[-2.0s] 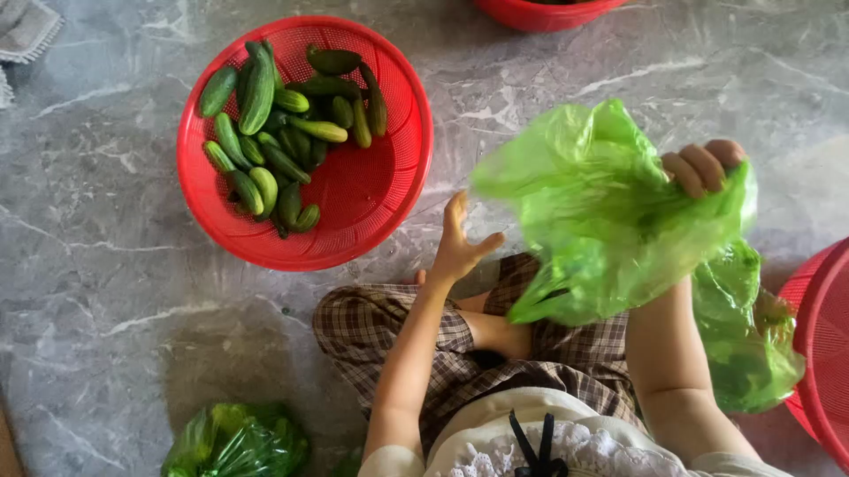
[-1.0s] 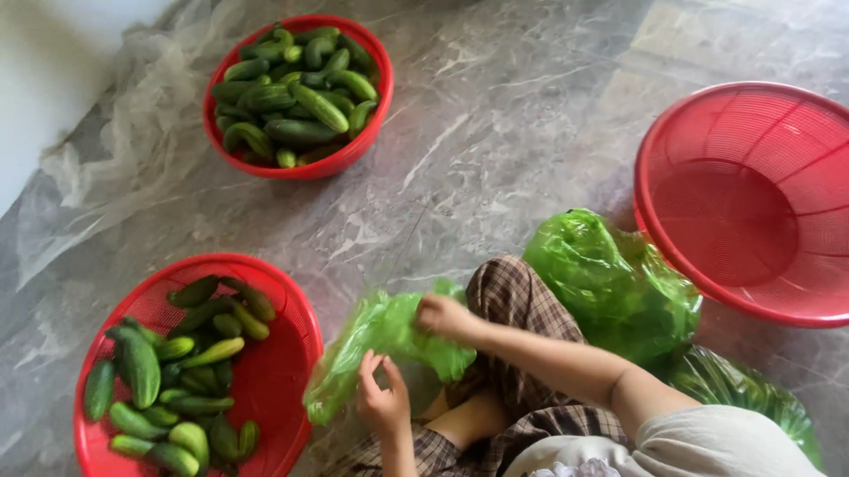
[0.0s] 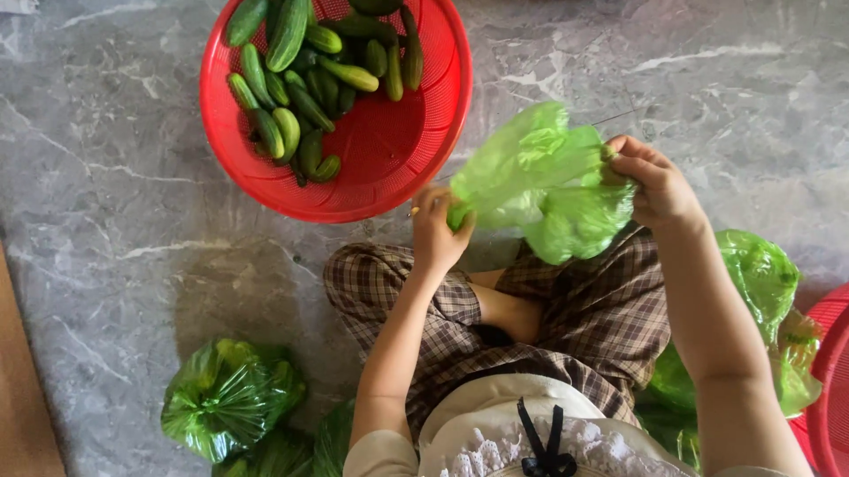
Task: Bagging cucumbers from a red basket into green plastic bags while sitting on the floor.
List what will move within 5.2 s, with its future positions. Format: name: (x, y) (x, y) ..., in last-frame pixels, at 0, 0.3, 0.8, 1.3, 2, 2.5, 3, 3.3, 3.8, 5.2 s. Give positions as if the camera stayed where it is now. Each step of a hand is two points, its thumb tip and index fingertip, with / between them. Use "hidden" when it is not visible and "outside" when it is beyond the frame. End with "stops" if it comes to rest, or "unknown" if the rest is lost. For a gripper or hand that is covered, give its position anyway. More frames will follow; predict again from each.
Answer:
green plastic bag: (544, 183) (535, 220) (521, 211) (501, 238) (528, 211) (522, 209) (520, 212) (518, 204) (535, 218) (529, 196)
pair of short cucumbers: (316, 158) (316, 158) (316, 158) (316, 158) (316, 158) (316, 158) (316, 158) (316, 158) (316, 158) (519, 155)
left hand: (474, 214)/(462, 204) (471, 224)/(464, 217) (453, 213)/(464, 213) (452, 209)/(462, 204) (451, 248)/(414, 214) (460, 222)/(423, 187) (469, 206)/(425, 176) (473, 211)/(437, 199) (501, 223)/(500, 209) (485, 209)/(487, 188)
right hand: (615, 159)/(608, 151) (600, 140)/(591, 139) (566, 134)/(564, 126) (516, 220)/(501, 210) (555, 222)/(544, 223) (510, 236)/(479, 222) (521, 199)/(519, 185) (519, 185)/(518, 173) (474, 137)/(462, 152) (516, 175)/(498, 146)

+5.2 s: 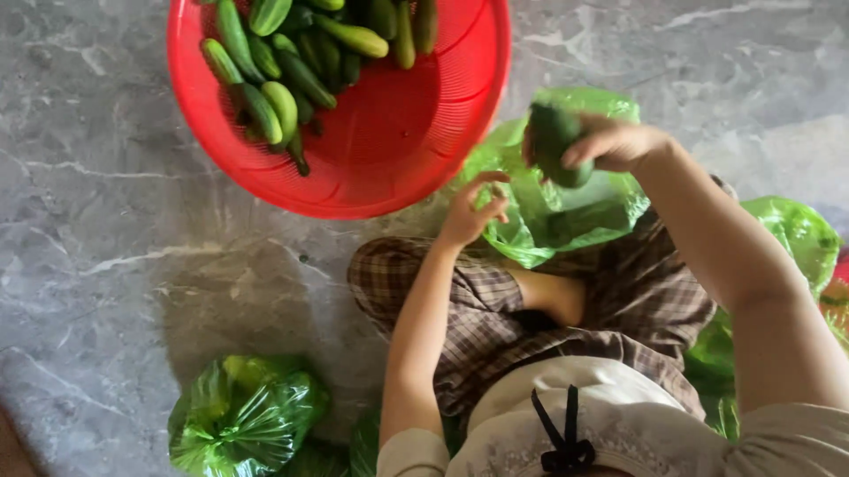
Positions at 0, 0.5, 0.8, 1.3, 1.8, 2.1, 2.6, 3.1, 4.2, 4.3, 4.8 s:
green plastic bag: (557, 186) (546, 175) (556, 179) (544, 205) (547, 200) (567, 188) (560, 160) (571, 153) (553, 189) (560, 191) (547, 164)
pair of short cucumbers: (557, 143) (529, 146) (536, 157) (542, 158) (551, 159) (558, 160) stops
yellow-green tapered cucumber: (354, 37) (354, 37) (354, 37) (354, 37) (364, 83) (475, 74) (539, 148) (530, 178) stops
dark green cucumber: outside outside outside outside outside outside outside outside (395, 27) (438, 38) (532, 154)
left hand: (506, 202)/(507, 177) (481, 206)/(493, 182) (491, 213)/(514, 186) (550, 223)/(570, 201) (553, 227)/(570, 204) (530, 203)/(539, 179) (501, 204)/(502, 176) (501, 202)/(514, 177) (530, 211)/(550, 186) (529, 210)/(548, 188) (475, 197)/(496, 175)
right hand: (560, 168)/(531, 132) (513, 170)/(536, 132) (522, 179)/(537, 146) (405, 45)/(428, 29) (397, 108)/(399, 80) (511, 92)/(492, 54) (519, 186)/(542, 165) (575, 120)/(587, 89) (438, 27)/(437, 41) (493, 49)/(479, 60) (534, 169)/(497, 139)

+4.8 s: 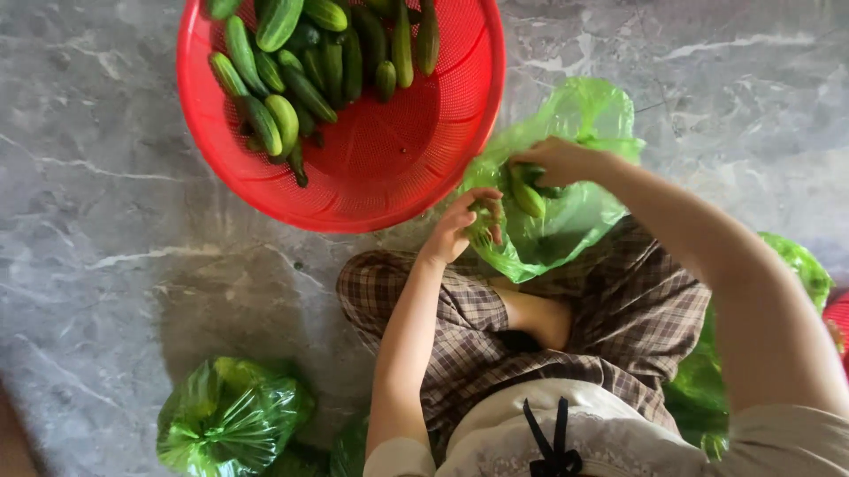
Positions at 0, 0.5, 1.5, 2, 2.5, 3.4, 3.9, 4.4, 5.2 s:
green plastic bag: (550, 186) (550, 183) (578, 181) (567, 193) (576, 200) (556, 177) (559, 186) (571, 213) (567, 206)
dark green cucumber: (537, 175) (527, 182) (556, 173) (556, 173) (556, 173) (556, 173) (556, 173) hidden hidden
long thin-necked cucumber: (428, 38) (428, 38) (428, 38) (465, 33) (464, 65) (543, 143) (543, 143) hidden hidden
slender green cucumber: (353, 66) (353, 66) (353, 66) (353, 66) (353, 66) (353, 66) (353, 66) (353, 66) (415, 66)
left hand: (478, 214)/(501, 193) (442, 219)/(478, 195) (509, 234)/(535, 213) (533, 241)/(565, 220) (539, 242)/(573, 222) (509, 229)/(497, 210) (491, 230)/(501, 211) (514, 238)/(541, 224) (535, 230)/(557, 216)
right hand: (539, 189)/(504, 158) (526, 162)/(530, 160) (575, 131)/(564, 89) (453, 61)/(481, 53) (471, 49)/(466, 77) (501, 222)/(514, 194) (524, 221)/(529, 188) (520, 120)/(497, 126) (490, 95)/(468, 91)

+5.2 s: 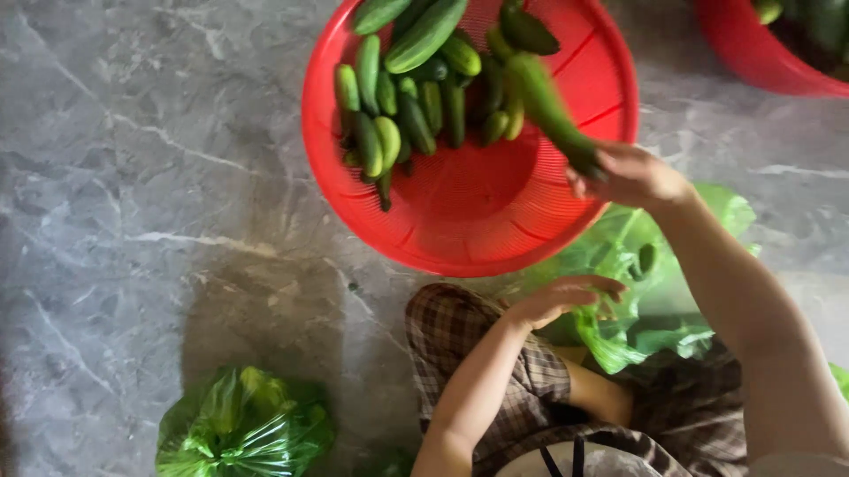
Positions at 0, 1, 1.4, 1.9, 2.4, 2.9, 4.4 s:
green plastic bag: (637, 278) (616, 258) (596, 256) (630, 261) (649, 276) (657, 266) (674, 269)
slender green cucumber: (553, 117) (543, 258) (597, 281) (597, 281) hidden hidden hidden
thin light green cucumber: (513, 109) (513, 109) (513, 109) (513, 109) (513, 109) (530, 106) (666, 286)
left hand: (600, 294)/(621, 284) (533, 290)/(544, 263) (543, 296)/(523, 281) (591, 289)/(556, 242) (621, 314)/(608, 264) (623, 321)/(616, 280) (608, 275)/(600, 235)
right hand: (601, 158)/(572, 147) (501, 280)/(517, 255) (625, 252)/(624, 244) (657, 289)/(642, 212) (572, 167)/(561, 158) (520, 111)/(537, 115) unknown

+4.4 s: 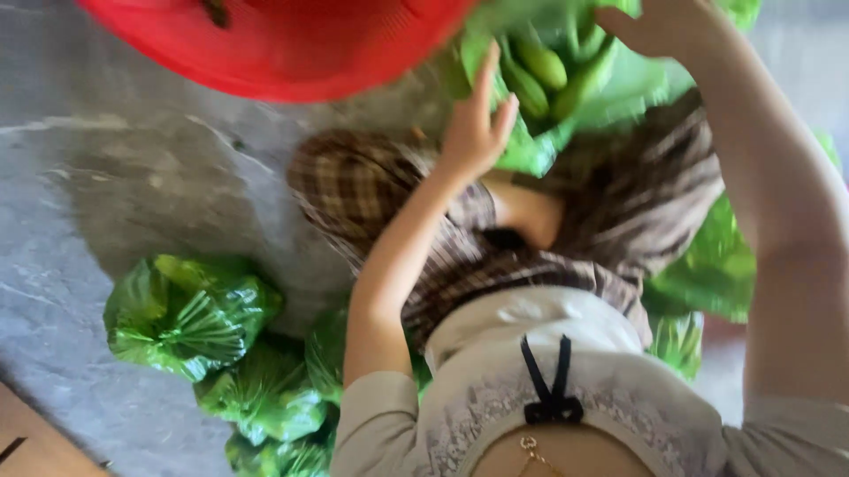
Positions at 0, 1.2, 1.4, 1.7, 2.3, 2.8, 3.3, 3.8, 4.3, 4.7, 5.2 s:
green plastic bag: (584, 73) (568, 102) (577, 101) (574, 67) (567, 66) (556, 66) (546, 71) (551, 72) (566, 50) (563, 56) (542, 49)
medium green cucumber: hidden outside outside (575, 79) (518, 83) (530, 41) stops
pair of dark cucumbers: outside outside outside outside outside outside outside outside outside outside (599, 8)
left hand: (511, 101)/(492, 49) (543, 125)/(539, 77) (533, 122)/(529, 77) (513, 111)/(502, 58) (481, 108)/(490, 71) (488, 110)/(486, 61) (516, 104)/(524, 64) (519, 104)/(528, 63) (509, 112)/(509, 80) (504, 116)/(508, 90) (473, 106)/(476, 70)

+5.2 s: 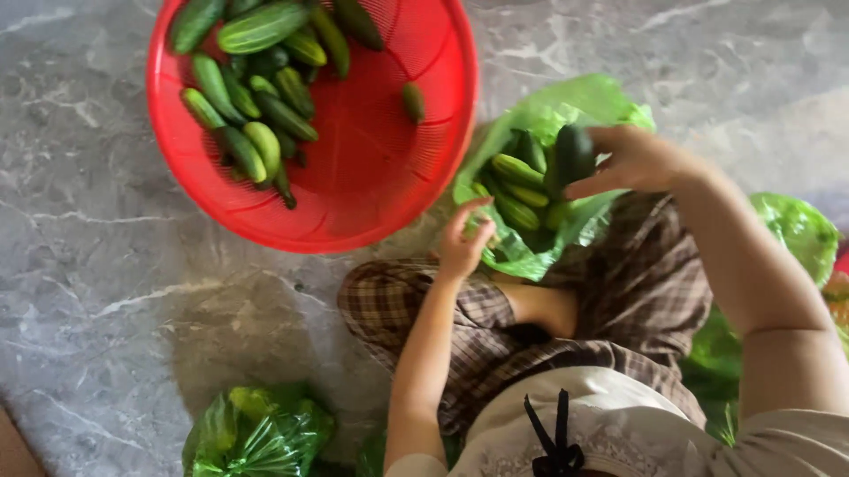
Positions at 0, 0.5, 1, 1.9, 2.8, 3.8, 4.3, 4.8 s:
green plastic bag: (544, 179) (538, 181) (548, 183) (548, 207) (555, 166) (556, 169) (549, 179) (559, 175)
pair of dark cucumbers: (572, 162) (528, 206) (498, 211) hidden hidden (534, 191) stops
pale curved cucumber: (263, 148) (263, 148) (263, 148) (263, 148) (303, 118) (545, 142) (557, 140) (614, 110)
left hand: (494, 228)/(492, 201) (473, 232)/(473, 211) (478, 233)/(478, 205) (520, 218)/(535, 200) (546, 207)/(550, 201) (480, 212)/(486, 182) (461, 209)/(490, 186) (498, 210)/(529, 182)
right hand: (573, 195)/(563, 158) (516, 201)/(517, 193) (494, 215)/(482, 177) (390, 124)/(399, 126) (326, 103)/(348, 106) (525, 151)/(542, 131) (557, 149)/(562, 139) (618, 124)/(637, 94)

